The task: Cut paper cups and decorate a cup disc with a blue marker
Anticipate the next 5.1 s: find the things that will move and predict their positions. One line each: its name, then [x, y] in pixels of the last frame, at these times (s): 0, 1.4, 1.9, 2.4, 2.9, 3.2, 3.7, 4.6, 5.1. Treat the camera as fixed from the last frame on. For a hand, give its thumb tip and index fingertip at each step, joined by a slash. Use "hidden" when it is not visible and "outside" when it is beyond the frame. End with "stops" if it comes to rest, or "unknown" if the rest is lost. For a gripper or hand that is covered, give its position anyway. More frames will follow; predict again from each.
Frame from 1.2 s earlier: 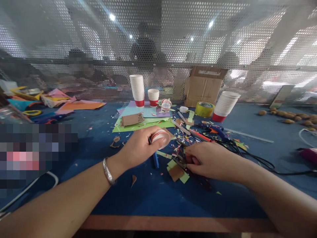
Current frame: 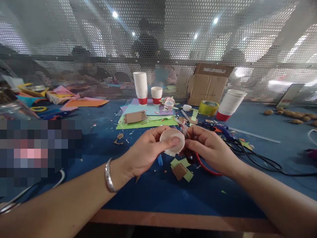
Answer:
red and white paper cup base: [172, 141] [174, 140] [178, 140] [168, 127] [167, 127] [167, 128] [168, 130] [167, 128] [162, 124]
red-handled scissors: [196, 149] [197, 143] [198, 142] [195, 145] [193, 148] [193, 148] [193, 151] [192, 149] [190, 159]
left hand: [183, 138]/[182, 138] [183, 142]/[182, 138] [182, 147]/[184, 128] [175, 138]/[173, 119] [172, 140]/[170, 119] [173, 142]/[170, 121] [174, 144]/[174, 124] [175, 140]/[171, 119] [170, 134]/[166, 116]
right hand: [183, 140]/[188, 144] [181, 139]/[185, 142] [182, 138]/[188, 141] [190, 132]/[192, 145] [179, 142]/[186, 151] [179, 143]/[190, 154] [180, 144]/[195, 156] [179, 146]/[186, 154] [186, 146]/[185, 149]

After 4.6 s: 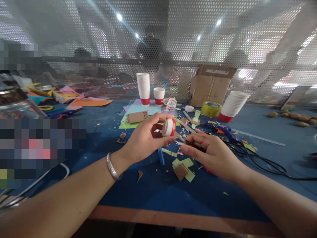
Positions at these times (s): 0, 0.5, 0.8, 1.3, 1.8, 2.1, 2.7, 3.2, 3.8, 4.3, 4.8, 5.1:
red and white paper cup base: [169, 128] [165, 124] [165, 123] [165, 122] [166, 124] [164, 121] [170, 129] [171, 130] [170, 128] [170, 131] stops
red-handled scissors: [194, 149] [192, 159] [197, 162] [193, 159] [193, 155] [195, 148] [197, 145] [195, 145] [193, 148] [193, 150] stops
small square cardboard scrap: [181, 171] [181, 171] [181, 171] [181, 171] [185, 167] [190, 170] stops
left hand: [178, 140]/[174, 119] [173, 134]/[169, 116] [172, 133]/[168, 116] [173, 131]/[168, 117] [175, 133]/[169, 117] [173, 128]/[169, 115] [180, 140]/[174, 122] [180, 142]/[176, 123] [178, 141]/[175, 120] [178, 143]/[177, 124] [176, 144]/[179, 125] [171, 141]/[177, 124]
right hand: [181, 145]/[188, 154] [188, 147]/[187, 149] [197, 141]/[195, 136] [186, 159]/[188, 156] [191, 154]/[190, 156] [191, 140]/[194, 144] [190, 134]/[189, 140] [183, 140]/[184, 138] [181, 144]/[184, 150] [181, 146]/[188, 155] [180, 148]/[190, 159] [180, 147]/[189, 158]

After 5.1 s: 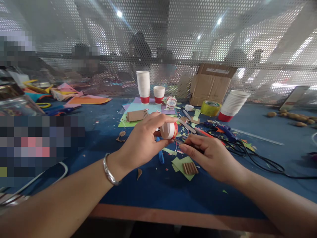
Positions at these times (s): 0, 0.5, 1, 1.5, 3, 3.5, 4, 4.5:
red and white paper cup base: [169, 131] [169, 133] [171, 141] [172, 142] [171, 137] stops
red-handled scissors: [192, 150] [192, 150] [191, 152] [191, 155] [198, 155] stops
left hand: [171, 140]/[178, 123] [176, 147]/[175, 127] [177, 157]/[179, 134] [175, 160]/[182, 133] [174, 150]/[181, 131] [174, 151]/[181, 132] [173, 153]/[181, 134] [168, 147]/[181, 133]
right hand: [180, 145]/[189, 157] [180, 146]/[189, 157] [180, 150]/[188, 162] [180, 154]/[188, 166] [185, 143]/[196, 157] [183, 144]/[195, 157] [184, 147]/[194, 159] [182, 146]/[195, 159]

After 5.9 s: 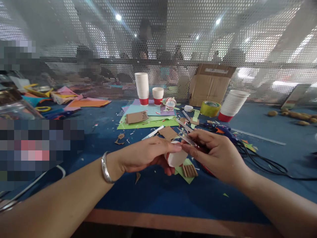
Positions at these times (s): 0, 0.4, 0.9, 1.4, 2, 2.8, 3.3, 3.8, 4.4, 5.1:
red and white paper cup base: [177, 155] [176, 155] [177, 158] [177, 159] [174, 145] [176, 148] [176, 150] [175, 151] [176, 150] [173, 151]
left hand: [182, 146]/[183, 165] [183, 145]/[179, 156] [185, 152]/[182, 158] [186, 154]/[179, 159] [181, 139]/[180, 141] [184, 147]/[179, 149] [184, 148]/[176, 152] [184, 146]/[174, 150] [185, 146]/[174, 150] [181, 145]/[172, 151]
right hand: [182, 147]/[183, 146] [182, 147]/[183, 149] [182, 149]/[187, 154] [182, 149]/[188, 153] [186, 142]/[188, 148] [188, 147]/[197, 155] [188, 148]/[199, 158] [186, 145]/[196, 156] [187, 145]/[197, 157] [187, 146]/[198, 159]

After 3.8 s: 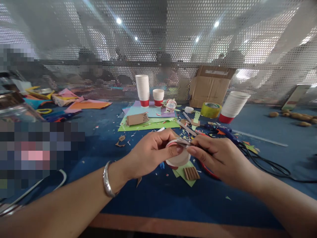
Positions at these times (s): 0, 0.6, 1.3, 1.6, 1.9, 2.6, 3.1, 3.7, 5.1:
left hand: [186, 148]/[175, 152] [187, 148]/[176, 152] [183, 147]/[173, 153] [186, 148]/[175, 153] [185, 150]/[175, 154] [186, 150]/[176, 153] [188, 151]/[176, 155] [187, 152]/[174, 156] [189, 157]/[174, 158]

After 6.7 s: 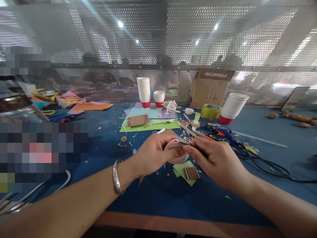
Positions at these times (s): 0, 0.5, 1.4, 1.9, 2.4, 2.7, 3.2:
red and white paper cup base: [176, 151] [175, 152] [174, 157] [173, 150] [173, 145] [175, 150] [178, 146]
left hand: [191, 152]/[180, 156] [191, 152]/[185, 155] [188, 158]/[180, 160] [186, 149]/[181, 150] [185, 150]/[180, 148] [185, 160]/[181, 158] [188, 158]/[185, 140]
right hand: [186, 148]/[197, 160] [184, 148]/[196, 160] [183, 151]/[193, 164] [194, 134]/[200, 149] [189, 135]/[194, 149] [183, 144]/[188, 150] [189, 143]/[194, 149]

